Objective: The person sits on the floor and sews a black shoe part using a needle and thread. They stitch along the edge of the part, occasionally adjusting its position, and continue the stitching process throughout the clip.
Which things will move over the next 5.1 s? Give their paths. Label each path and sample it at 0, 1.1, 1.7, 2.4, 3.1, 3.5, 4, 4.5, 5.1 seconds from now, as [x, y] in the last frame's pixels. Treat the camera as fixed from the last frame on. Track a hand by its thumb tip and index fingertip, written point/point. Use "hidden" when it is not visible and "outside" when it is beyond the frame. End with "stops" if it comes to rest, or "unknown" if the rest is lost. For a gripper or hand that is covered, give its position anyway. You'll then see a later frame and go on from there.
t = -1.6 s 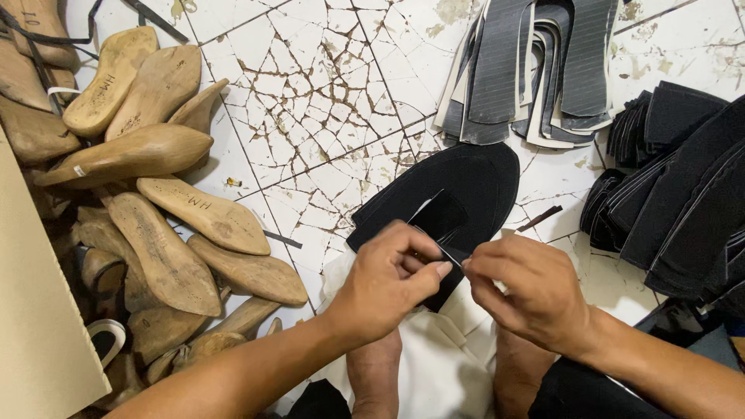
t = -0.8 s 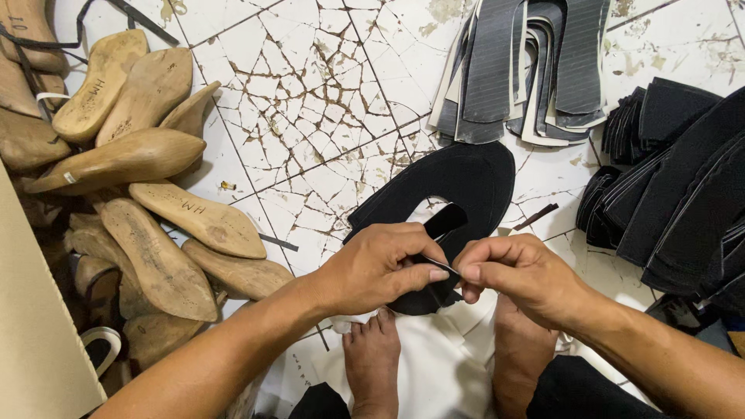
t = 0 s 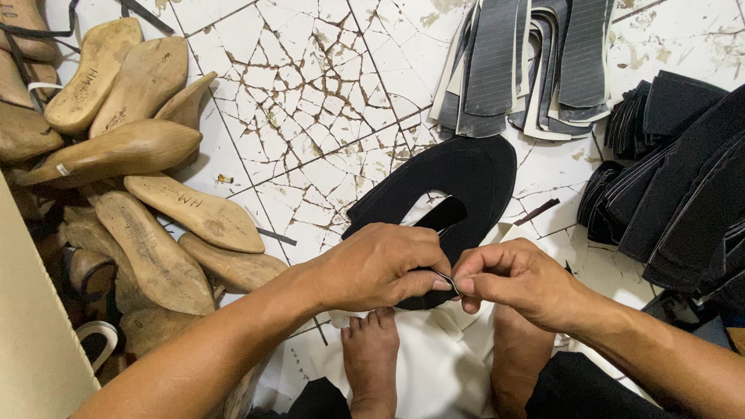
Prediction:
black shoe upper piece: [435, 275] [436, 274] [434, 267] [435, 267] [435, 264] [436, 263] stops
left hand: [437, 285]/[443, 275] [434, 290]/[441, 277] [435, 281]/[440, 270] [440, 285]/[440, 273] [442, 285]/[437, 273] [442, 281]/[438, 267] [450, 276]/[443, 267] [445, 277]/[449, 261] [450, 279]/[450, 267]
right hand: [463, 281]/[461, 298] [464, 287]/[461, 298] [466, 278]/[459, 291] [467, 281]/[461, 293] [467, 281]/[463, 291] [471, 278]/[465, 288] [479, 281]/[472, 279] [472, 269]/[464, 274] [473, 275]/[466, 282]

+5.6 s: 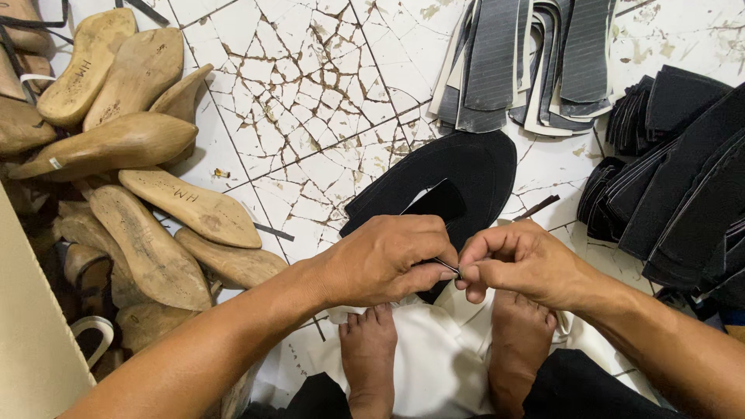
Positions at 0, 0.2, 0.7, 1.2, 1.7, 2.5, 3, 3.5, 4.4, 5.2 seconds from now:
black shoe upper piece: [440, 261] [440, 261] [442, 258] [440, 257] [440, 256] [440, 255] [439, 252] [437, 252] [442, 234] [435, 238]
left hand: [444, 279]/[450, 268] [441, 281]/[449, 269] [447, 275]/[451, 266] [444, 274]/[451, 264] [446, 274]/[450, 262] [441, 275]/[445, 264] [439, 270]/[441, 259] [438, 267]/[438, 255] [454, 256]/[446, 248] [443, 258]/[444, 258]
right hand: [471, 271]/[465, 280] [470, 274]/[465, 283] [474, 270]/[466, 274] [476, 270]/[468, 277] [475, 276]/[471, 276] [475, 274]/[464, 278] [474, 270]/[460, 276] [468, 262]/[458, 269] [472, 254]/[468, 256] [458, 262]/[464, 257]

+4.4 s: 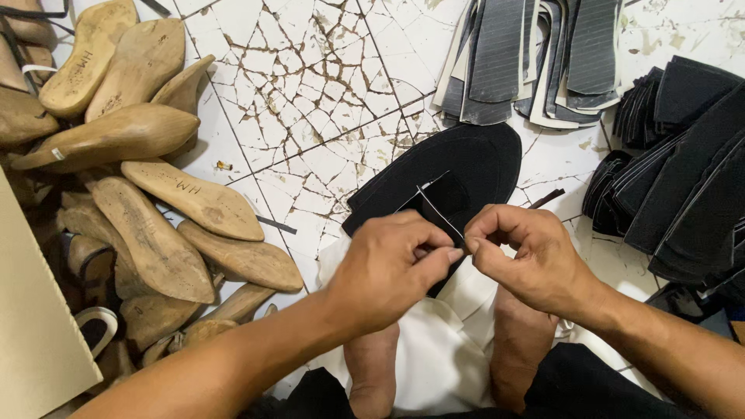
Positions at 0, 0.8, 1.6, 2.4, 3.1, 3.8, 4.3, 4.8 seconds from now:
left hand: [458, 249]/[451, 242] [447, 251]/[448, 252] [452, 258]/[450, 262] [443, 261]/[440, 264] [440, 259]/[441, 261] [443, 255]/[440, 259] [443, 248]/[440, 251] [446, 237]/[444, 246]
right hand: [476, 248]/[472, 250] [463, 255]/[468, 250] [470, 262]/[471, 254] [465, 261]/[460, 259] [465, 261]/[458, 255] [465, 259]/[458, 257] [468, 251]/[463, 247] [470, 246]/[466, 240]

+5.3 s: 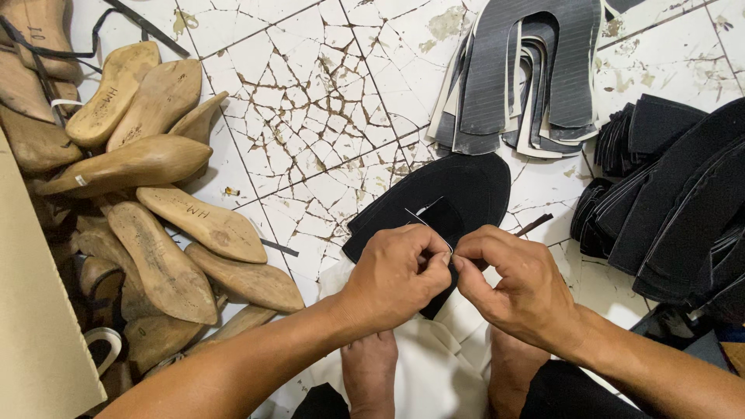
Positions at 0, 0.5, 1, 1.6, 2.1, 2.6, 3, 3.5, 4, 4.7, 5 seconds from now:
left hand: [446, 261]/[442, 262] [446, 269]/[440, 269] [450, 275]/[444, 276] [450, 282]/[444, 281] [450, 278]/[443, 277] [450, 283]/[442, 282] [449, 287]/[446, 286] [451, 281]/[447, 281] [450, 286]/[447, 284] stops
right hand: [458, 266]/[462, 260] [466, 271]/[461, 268] [470, 272]/[466, 272] [467, 277]/[465, 278] [469, 281]/[463, 273] [470, 282]/[464, 279] [469, 283]/[467, 287] [469, 281]/[465, 275] [468, 284]/[466, 277] [469, 284]/[465, 283] [471, 283]/[464, 284]

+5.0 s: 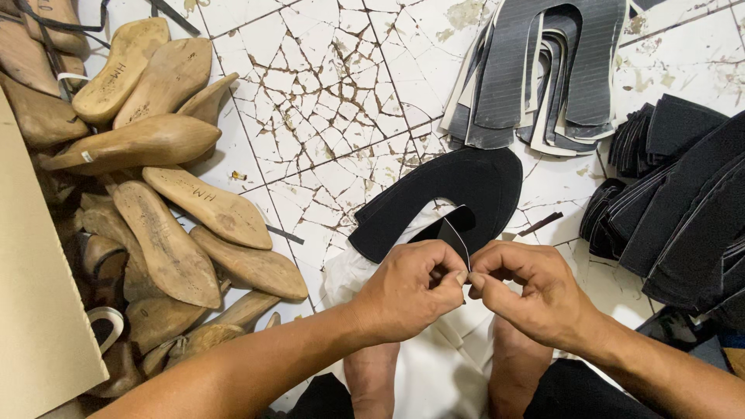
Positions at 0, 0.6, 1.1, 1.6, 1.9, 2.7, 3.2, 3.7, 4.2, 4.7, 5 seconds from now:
black shoe upper piece: [454, 244] [455, 244] [456, 243] [456, 244] [456, 244] [454, 242] [446, 236] [449, 242] [455, 254] [441, 269] [443, 269]
left hand: [460, 288]/[455, 286] [460, 286]/[456, 285] [459, 286]/[456, 282] [459, 286]/[457, 285] [460, 283]/[457, 281] [455, 274]/[451, 277] [459, 264]/[456, 267] [453, 267]/[452, 272] [449, 274]/[461, 248] [458, 278]/[457, 269] [455, 282]/[455, 273]
right hand: [479, 281]/[473, 282] [482, 281]/[476, 281] [480, 282]/[477, 279] [483, 285]/[479, 281] [483, 283]/[478, 280] [485, 279]/[472, 273] [483, 269]/[475, 264] [484, 260]/[467, 259] [476, 277]/[476, 276] [485, 267]/[473, 278] [479, 280]/[468, 286]

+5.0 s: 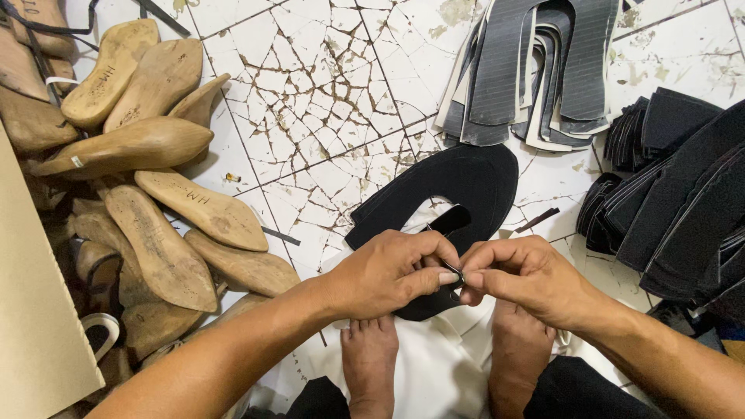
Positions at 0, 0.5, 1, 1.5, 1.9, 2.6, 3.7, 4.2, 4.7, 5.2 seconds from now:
black shoe upper piece: [439, 267] [439, 267] [439, 265] [434, 279] [443, 262] [450, 248] [432, 207] [428, 215] stops
left hand: [452, 280]/[452, 271] [452, 279]/[448, 274] [451, 279]/[445, 272] [440, 232]/[440, 228] [435, 233]/[438, 223] [437, 222]/[435, 225] [457, 277]/[456, 269] [455, 283]/[455, 273] [454, 284]/[452, 274] [452, 284]/[446, 272]
right hand: [475, 277]/[465, 283] [475, 278]/[461, 281] [474, 284]/[460, 281] [455, 282]/[455, 281] [470, 266]/[463, 267] [481, 252]/[473, 245] [477, 276]/[465, 280] [475, 282]/[464, 286] [475, 282]/[463, 286] [474, 285]/[468, 291]

